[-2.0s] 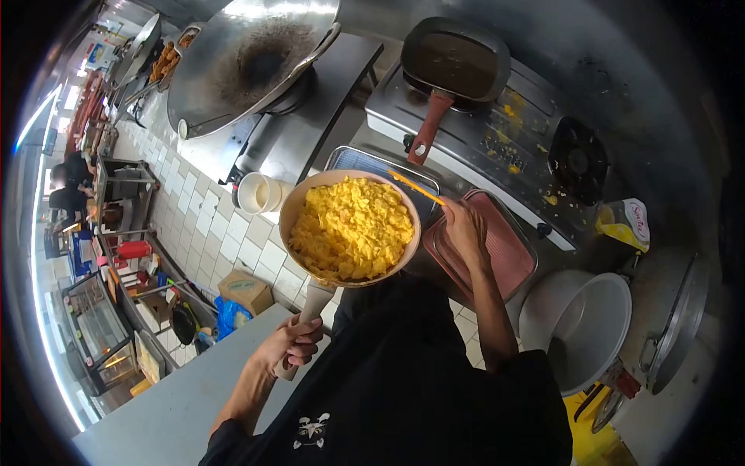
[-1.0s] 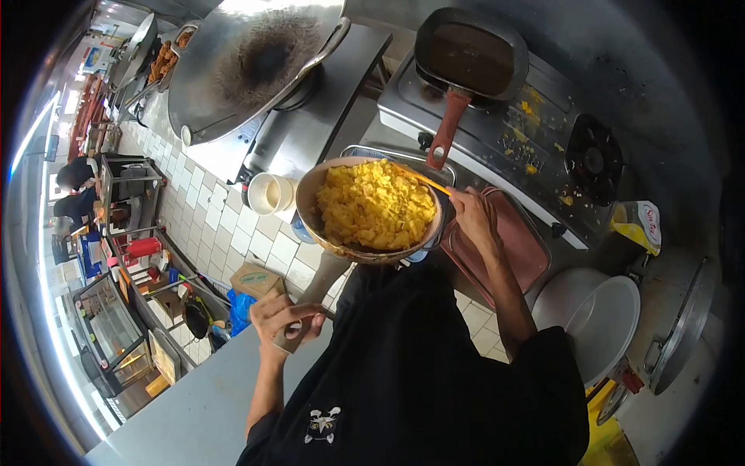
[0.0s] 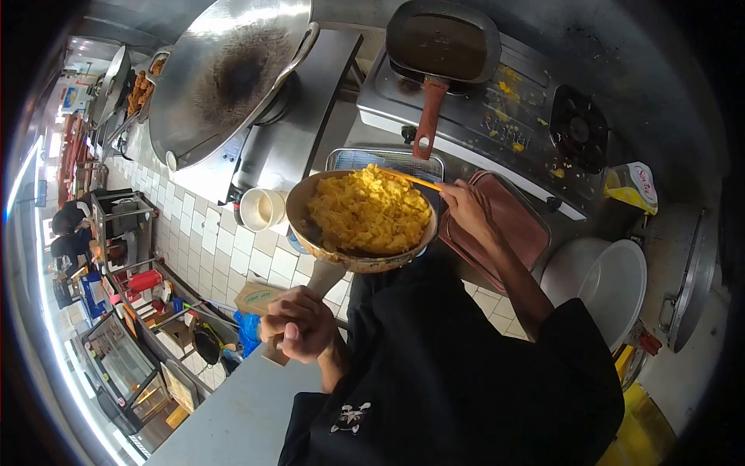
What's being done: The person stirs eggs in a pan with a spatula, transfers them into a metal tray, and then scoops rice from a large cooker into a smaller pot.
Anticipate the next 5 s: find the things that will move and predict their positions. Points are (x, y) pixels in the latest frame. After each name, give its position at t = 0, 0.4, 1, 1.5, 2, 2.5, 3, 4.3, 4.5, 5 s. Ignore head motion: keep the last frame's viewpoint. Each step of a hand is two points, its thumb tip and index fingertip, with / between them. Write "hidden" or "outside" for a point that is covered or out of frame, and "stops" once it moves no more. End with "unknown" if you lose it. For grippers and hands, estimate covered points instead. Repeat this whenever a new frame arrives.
beige frying pan: (362, 220) (370, 240) (388, 234) (383, 237) (372, 242) (357, 256) (346, 264) (355, 263) (361, 257) (368, 263)
orange spatula: (416, 179) (417, 186) (428, 184) (416, 176) (423, 179) (428, 182) (430, 184) (407, 215) (413, 213) (417, 212)
scrambled eggs: (369, 212) (378, 231) (403, 218) (401, 208) (394, 205) (382, 223) (373, 238) (384, 240) (392, 234) (407, 239)
left hand: (290, 327)/(295, 328) (282, 324)/(288, 331) (275, 293)/(280, 307) (273, 291)/(274, 305) (254, 292)/(256, 306) (239, 284)/(241, 298) (226, 274)/(228, 289) (245, 229)/(243, 262) (248, 226)/(244, 260) (238, 234)/(240, 261)
right hand: (445, 195)/(440, 184) (446, 201)/(440, 190) (458, 195)/(464, 199) (439, 200)/(446, 195) (440, 208)/(446, 206) (438, 212)/(444, 208) (434, 223)/(435, 220) (441, 238)/(435, 230) (446, 237)/(441, 232) (449, 234)/(444, 232)

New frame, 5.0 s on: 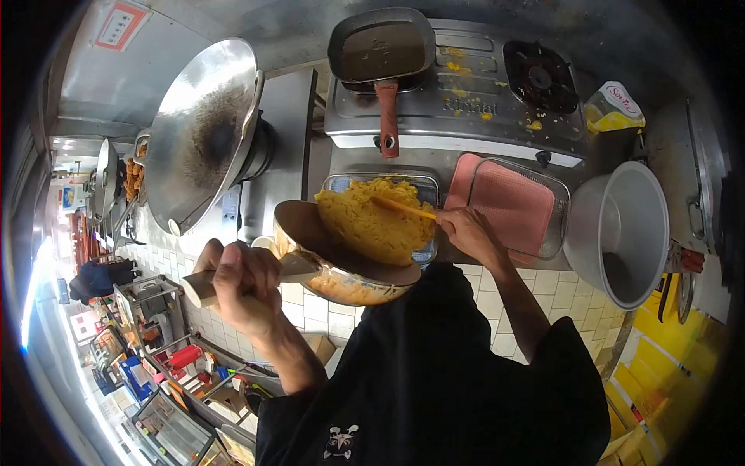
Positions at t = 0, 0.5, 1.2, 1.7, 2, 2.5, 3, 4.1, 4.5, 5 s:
beige frying pan: (346, 253) (342, 256) (310, 255) (304, 262) (315, 257) (311, 265) (303, 273) (330, 248) (333, 249) (322, 259)
orange spatula: (409, 210) (379, 234) (359, 188) (359, 181) (352, 226) (360, 211) (354, 201) (408, 240) stops
scrambled eggs: (376, 219) (377, 207) (378, 215) (384, 213) (380, 202) (377, 209) (375, 211) (383, 207) stops
left hand: (220, 250)/(230, 277) (247, 234)/(252, 275) (232, 230)/(236, 265) (231, 218)/(229, 253) (242, 217)/(237, 256) (238, 218)/(233, 253) (226, 225)/(224, 262) (207, 240)/(219, 258) (203, 244)/(212, 272) (194, 259)/(205, 286)
right hand: (446, 221)/(441, 220) (402, 236)/(394, 233) (387, 192)/(375, 184) (388, 183)/(388, 181) (382, 232)/(375, 228) (385, 215)/(382, 212) (369, 200)/(372, 198) (445, 250)/(436, 240) stops

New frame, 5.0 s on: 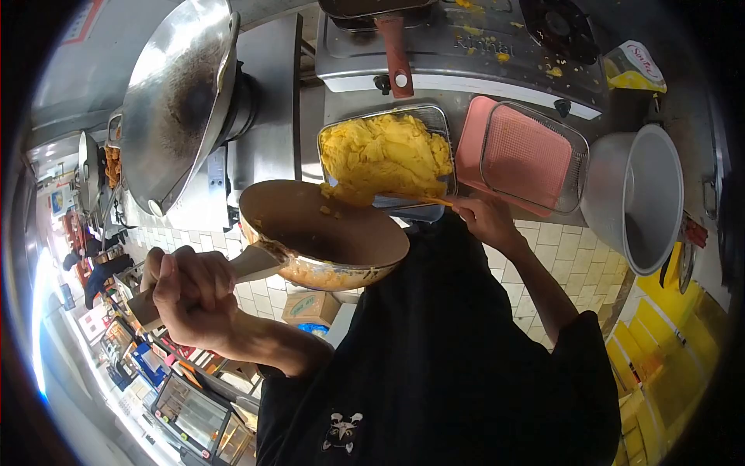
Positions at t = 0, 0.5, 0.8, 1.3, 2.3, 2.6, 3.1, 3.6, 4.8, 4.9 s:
beige frying pan: (324, 234) (313, 252) (319, 254) (305, 278) (340, 202) (355, 198) (377, 219) (373, 230) (361, 210) (369, 213)
orange spatula: (419, 198) (413, 206) (382, 212) (383, 205) (321, 240) (322, 185) (361, 186) (368, 195) (353, 266) (331, 212)
scrambled eggs: (384, 157) (407, 157) stops
left hand: (159, 264)/(180, 293) (159, 294)/(177, 307) (165, 283)/(181, 301) (154, 325)/(171, 333) (154, 385)/(172, 374) (174, 373)/(183, 361) (190, 382)/(198, 369) (199, 396)/(206, 382) (161, 383)/(178, 372) (162, 384)/(176, 371)
right hand: (458, 207)/(450, 199) (454, 219)/(445, 209) (427, 226)/(417, 219) (422, 222)/(411, 208) (375, 251)/(388, 253) (367, 210)/(366, 211) (390, 213)/(393, 214) (402, 222)/(403, 223) (410, 283)/(401, 278) (379, 249)/(368, 233)

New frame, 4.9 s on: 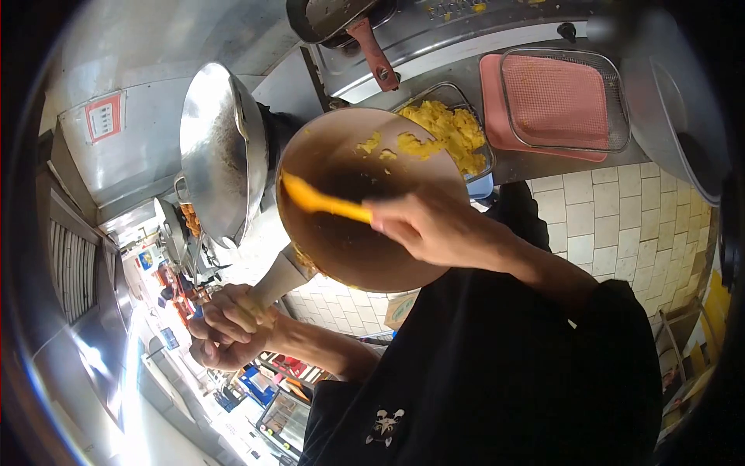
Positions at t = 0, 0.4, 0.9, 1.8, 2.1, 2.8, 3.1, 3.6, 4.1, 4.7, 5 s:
beige frying pan: (371, 199) (371, 202) (357, 215) (281, 331) (248, 330) (189, 307) (200, 305) (203, 323) (191, 344) (189, 331) (182, 347)
orange spatula: (334, 206) (341, 223) (348, 174) (362, 137) (288, 97) (343, 90) (262, 114) (264, 111) (296, 82) (393, 126) (373, 114)
left hand: (205, 348)/(221, 343) (208, 344)/(222, 337) (221, 347)/(233, 342) (216, 294)/(208, 281) (187, 327)/(202, 322) (157, 352)/(174, 338) (144, 332)/(163, 324) (143, 332)/(162, 327) (158, 377)/(172, 362) (178, 378)/(186, 356) (183, 395)/(191, 374)
right hand: (384, 229)/(376, 217) (397, 248)/(386, 233) (382, 201)/(383, 198) (404, 127)/(400, 122) (327, 29)/(293, 66) (365, 43)/(347, 63) (282, 39)/(249, 85) (297, 38)/(261, 80) (343, 35)/(311, 61) (439, 74)/(405, 94) (430, 76)/(389, 88)

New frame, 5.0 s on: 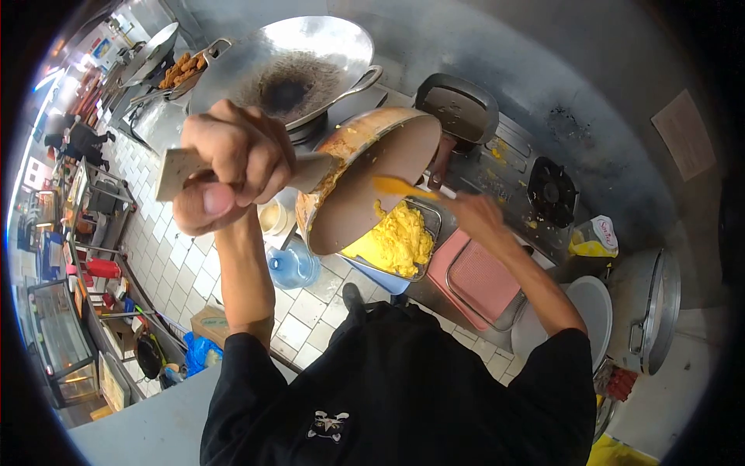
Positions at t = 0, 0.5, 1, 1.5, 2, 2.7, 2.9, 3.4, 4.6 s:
beige frying pan: (369, 181) (351, 183) (387, 191) (401, 201) (401, 209) (406, 216) (412, 220) (421, 231) (430, 229)
orange spatula: (416, 191) (407, 214) (374, 241) (394, 234) (417, 234) (409, 224) (427, 192) (435, 177) (383, 266)
left hand: (220, 196)/(222, 187) (222, 199)/(218, 191) (284, 211)/(271, 198) (284, 226)/(274, 217) (257, 235)/(246, 225) (271, 222)/(276, 218) (280, 233)/(272, 227) (295, 245)/(281, 232) (291, 235)/(285, 223)
right hand: (463, 209)/(439, 192) (451, 247)/(435, 223) (412, 277)/(397, 253) (420, 277)/(413, 252) (434, 277)/(433, 252) (418, 262)/(415, 258) (440, 223)/(439, 220) (451, 192)/(456, 194) (399, 271)/(403, 270)

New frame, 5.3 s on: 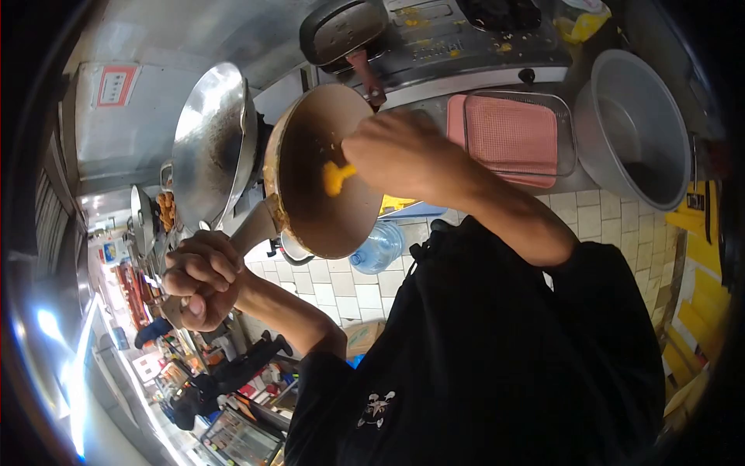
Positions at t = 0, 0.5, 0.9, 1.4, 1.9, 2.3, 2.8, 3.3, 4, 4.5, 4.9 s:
beige frying pan: (325, 170) (293, 179) (276, 189) (260, 197) (276, 203) (272, 215) (253, 241) (242, 262) (242, 284) (271, 266) (497, 98)
orange spatula: (345, 172) (305, 129) (315, 126) (356, 217) (393, 175) (374, 215) (365, 235) (388, 194) (385, 197) (511, 202) (666, 199)
left hand: (194, 302)/(200, 293) (191, 306)/(194, 298) (196, 319)/(200, 310) (203, 305)/(209, 296) (203, 303)/(210, 300) (198, 325)/(206, 319) (201, 343)/(209, 336) (200, 342)/(208, 338) (210, 365)/(219, 362) (198, 371)/(208, 369) (205, 358)/(246, 349)
right hand: (371, 155)/(374, 153) (354, 114)/(364, 117) (347, 111)/(353, 111) (402, 208)/(385, 205) (432, 204)/(416, 182) (422, 228)/(401, 211) (399, 232)/(385, 223) (404, 204)/(405, 214) (426, 212)/(404, 200) (518, 226)/(522, 225) (635, 216)/(634, 232)

